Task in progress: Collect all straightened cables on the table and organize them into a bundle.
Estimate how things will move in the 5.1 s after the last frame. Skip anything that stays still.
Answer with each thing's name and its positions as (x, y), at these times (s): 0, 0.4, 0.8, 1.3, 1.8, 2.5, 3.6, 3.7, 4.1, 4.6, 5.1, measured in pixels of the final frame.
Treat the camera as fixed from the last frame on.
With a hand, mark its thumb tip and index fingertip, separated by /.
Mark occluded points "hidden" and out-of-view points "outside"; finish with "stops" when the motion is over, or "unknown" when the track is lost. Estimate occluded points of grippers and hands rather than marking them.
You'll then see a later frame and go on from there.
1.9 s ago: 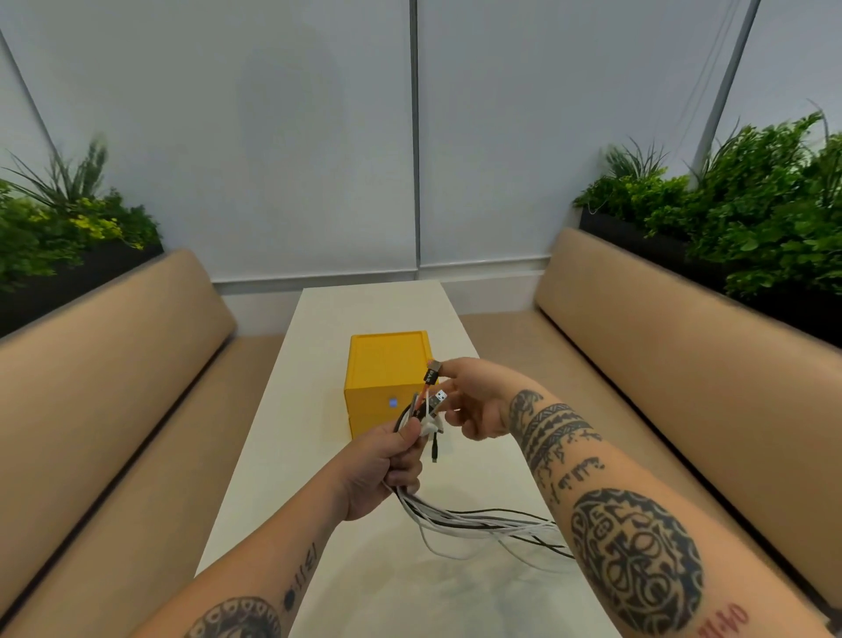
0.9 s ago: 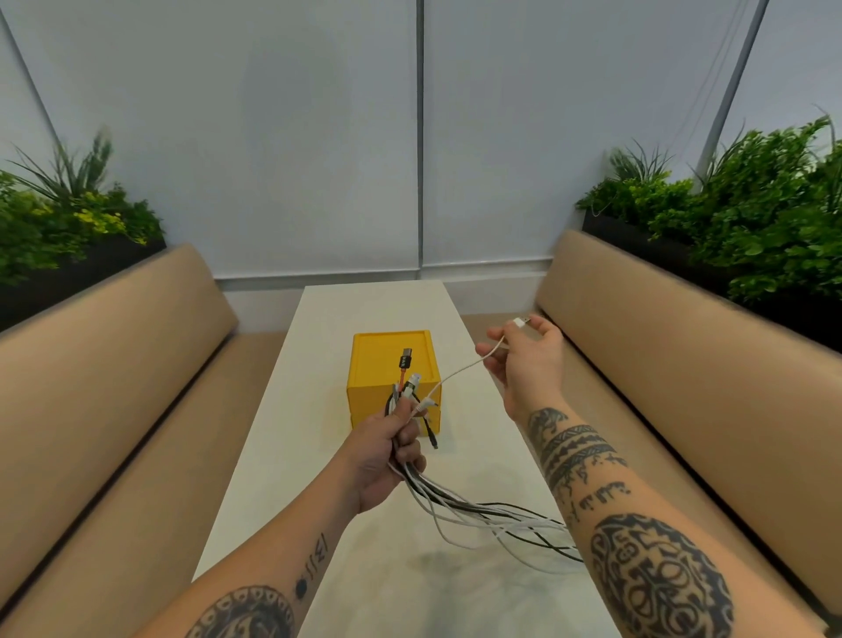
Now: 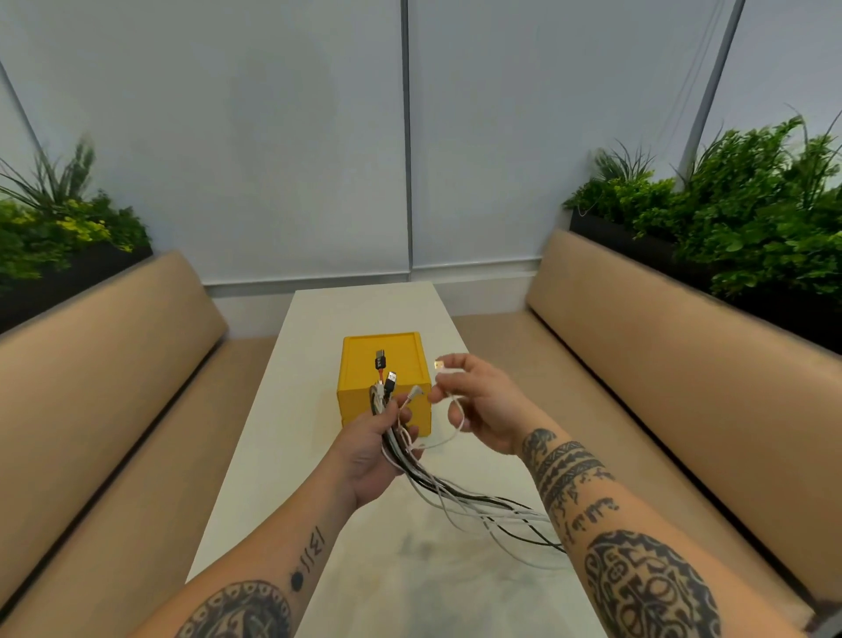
bundle of black and white USB cables: (421, 476) (419, 469) (417, 453) (413, 453) (387, 427) (414, 494) (421, 492) (422, 490) (433, 486) (432, 505) (429, 510)
left hand: (400, 400)/(416, 398) (400, 396)/(420, 393) (381, 384)/(404, 393) (351, 378)/(374, 392) (344, 367)/(370, 384) (397, 408)/(408, 432) (430, 422)/(429, 446) (430, 424)/(436, 444) (444, 428)/(451, 442) (444, 439)/(445, 448) (444, 441)/(447, 456)
right hand: (436, 379)/(436, 367) (407, 408)/(405, 386) (426, 406)/(421, 417) (435, 482)/(456, 495) (384, 435)/(396, 424) (389, 345)/(378, 335) (396, 380)/(406, 388) (396, 385)/(410, 393) (437, 354)/(441, 389) (443, 370)/(461, 376) (468, 324)/(469, 319)

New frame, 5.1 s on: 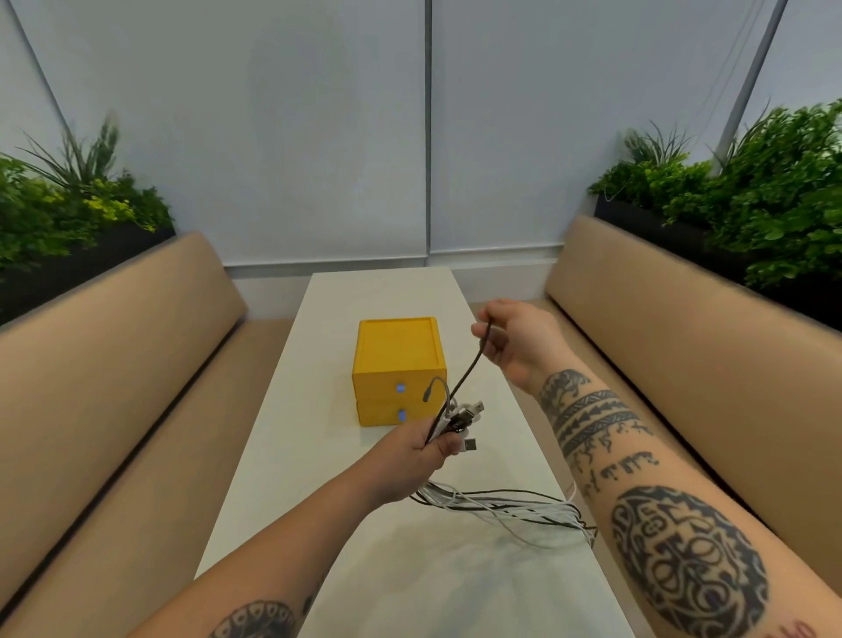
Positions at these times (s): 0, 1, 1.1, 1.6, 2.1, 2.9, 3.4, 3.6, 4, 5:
bundle of black and white USB cables: (442, 496) (441, 482) (440, 481) (439, 477) (433, 483) (437, 454) (423, 442) (422, 444) (417, 436) (441, 477)
left hand: (460, 428)/(462, 443) (454, 399)/(449, 427) (453, 400)/(445, 428) (448, 396)/(451, 414) (431, 395)/(439, 423) (421, 369)/(439, 392) (406, 366)/(424, 390) (406, 369)/(423, 388) (395, 364)/(414, 382) (455, 419)/(463, 420)
right hand: (487, 309)/(489, 304) (422, 352)/(422, 371) (419, 346)/(414, 381) (416, 361)/(418, 375) (451, 307)/(444, 306) (463, 335)/(467, 341) (421, 423)/(417, 422) (419, 438)/(416, 434) (423, 439)/(433, 442) (455, 348)/(434, 369)

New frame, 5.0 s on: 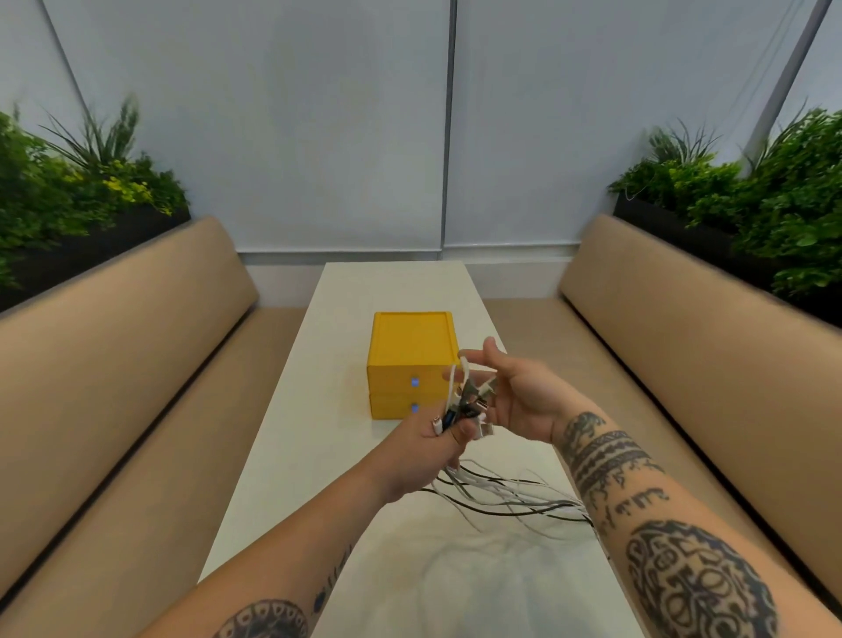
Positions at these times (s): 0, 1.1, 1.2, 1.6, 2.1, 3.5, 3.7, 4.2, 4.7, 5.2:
bundle of black and white USB cables: (460, 476) (468, 501) (468, 501) (458, 491) (459, 486) (394, 397) (403, 393) (380, 401) (322, 328) (343, 352)
left hand: (477, 418)/(485, 419) (503, 436)/(499, 457) (508, 435)/(503, 456) (490, 422)/(484, 441) (489, 414)/(484, 432) (281, 237)/(291, 277) (236, 208)/(251, 256) (251, 199)/(260, 241) (282, 215)/(267, 217) (217, 185)/(195, 187)
right hand: (478, 345)/(455, 366) (469, 357)/(458, 332) (471, 341)/(468, 330) (484, 356)/(484, 338) (471, 362)/(464, 361) (459, 462)/(483, 496) (508, 477)/(534, 512) (427, 487)/(441, 429) (303, 333)/(326, 358) (465, 461)/(485, 493)

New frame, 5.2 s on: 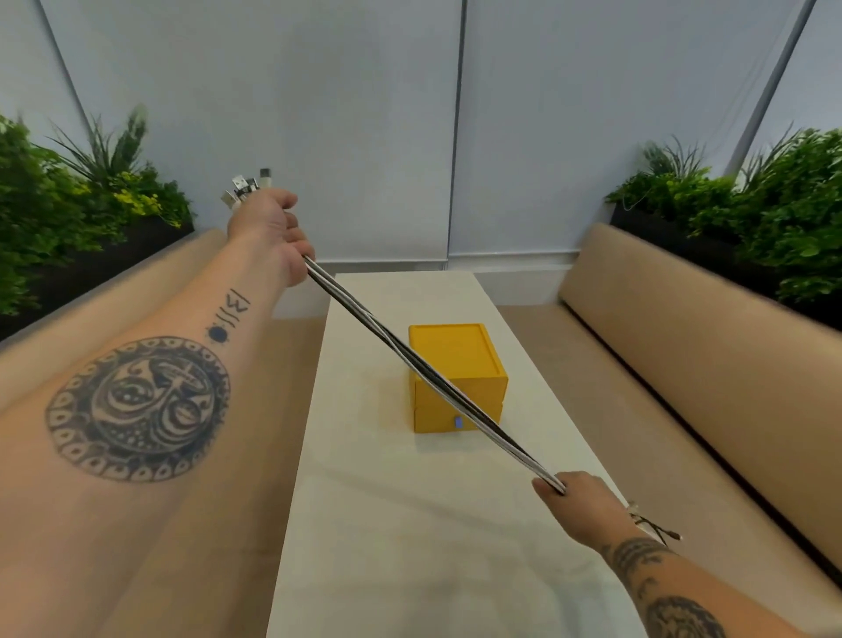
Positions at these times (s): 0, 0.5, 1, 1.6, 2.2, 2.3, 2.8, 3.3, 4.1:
bundle of black and white USB cables: (428, 372) (433, 389) (469, 368) (482, 383) (477, 413) (466, 411) (480, 402) (478, 413) (487, 411)
left hand: (303, 209)/(286, 212) (386, 207)/(363, 221) (433, 218)/(450, 254) (499, 236)/(463, 285) (482, 458)/(443, 467) (477, 451)/(440, 467) (496, 393)/(482, 402) (490, 372)/(488, 389) (516, 382)/(488, 402)
right hand: (541, 476)/(565, 507) (425, 409)/(440, 347) (440, 393)/(458, 413) (471, 411)/(479, 425) (489, 410)/(519, 417) (478, 400)/(493, 419) (487, 405)/(490, 405) (486, 419)/(496, 414) (476, 454)/(480, 410)

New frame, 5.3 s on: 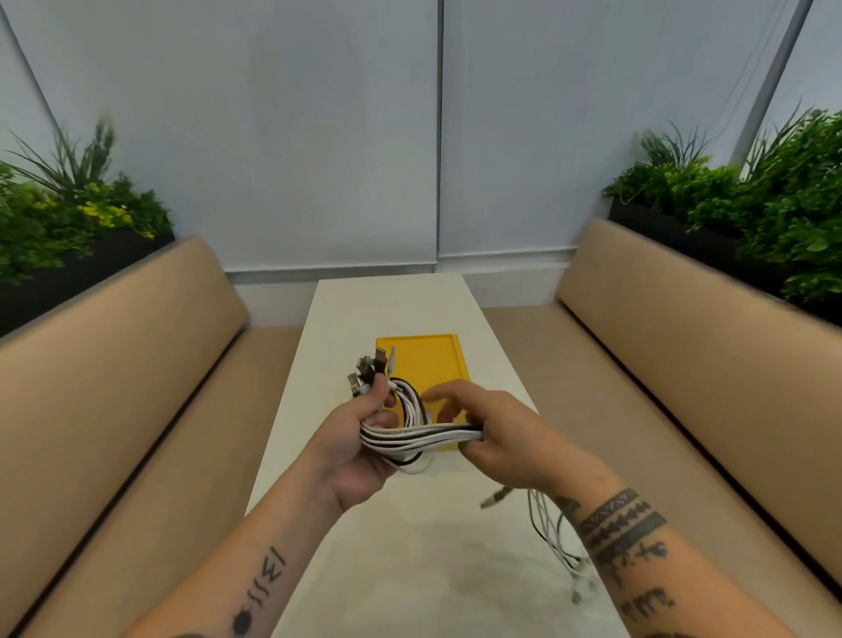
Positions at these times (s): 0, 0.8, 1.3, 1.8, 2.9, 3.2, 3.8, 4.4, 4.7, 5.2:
bundle of black and white USB cables: (410, 431) (448, 434) (452, 451) (439, 403) (463, 414) (444, 447) (458, 405) (470, 376) (452, 383) (433, 366)
left hand: (388, 379)/(393, 402) (442, 413)/(463, 451) (486, 430)/(456, 408) (430, 347)/(428, 364) (430, 400)/(454, 410) (487, 373)/(463, 423) (482, 325)/(465, 355) (443, 298)/(446, 328) (411, 325)/(421, 349) (390, 316)/(413, 339)
right hand: (462, 437)/(421, 395) (439, 426)/(448, 430) (455, 434)/(417, 423) (453, 408)/(458, 396) (471, 373)/(466, 362) (443, 401)/(439, 379) (481, 384)/(482, 322) (527, 385)/(464, 368) (543, 366)/(466, 368) (561, 399)/(506, 401)

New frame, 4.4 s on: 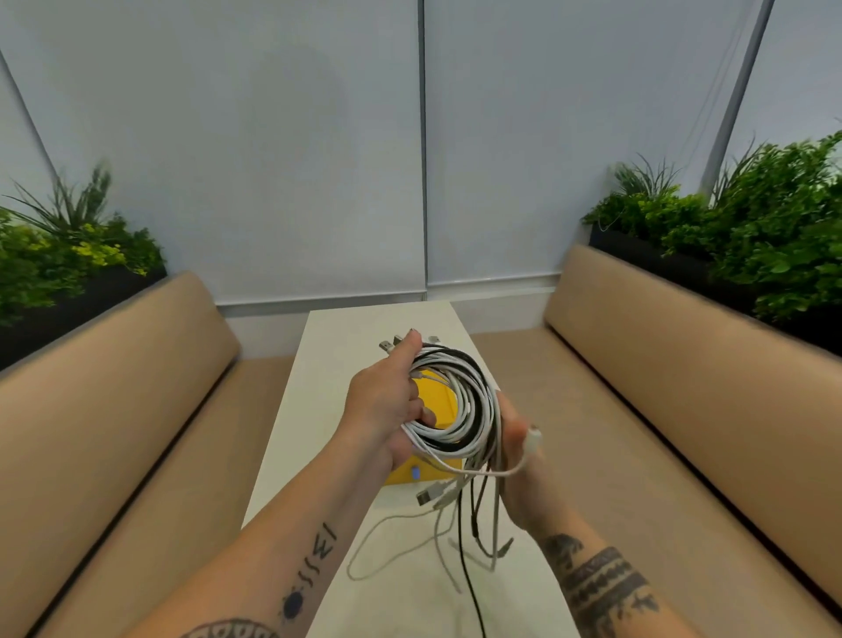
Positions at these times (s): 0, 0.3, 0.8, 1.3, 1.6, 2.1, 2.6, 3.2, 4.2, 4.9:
bundle of black and white USB cables: (450, 405) (435, 413) (418, 397) (437, 410) (443, 412) (460, 425) (457, 414) (464, 405) (424, 474) (433, 414)
left hand: (423, 331)/(427, 360) (395, 358)/(405, 381) (376, 349)/(399, 371) (401, 358)/(413, 385) (408, 354)/(418, 388) (444, 361)/(448, 401) (431, 340)/(431, 372) (415, 360)/(443, 388) (467, 428)/(450, 436) (435, 354)/(428, 369)
right hand: (500, 413)/(446, 398) (519, 394)/(448, 397) (540, 425)/(489, 428) (493, 383)/(504, 371) (480, 402)/(460, 387) (471, 401)/(498, 399) (482, 453)/(464, 408) (466, 382)/(465, 398) (442, 485)/(432, 421) (478, 389)/(452, 372)

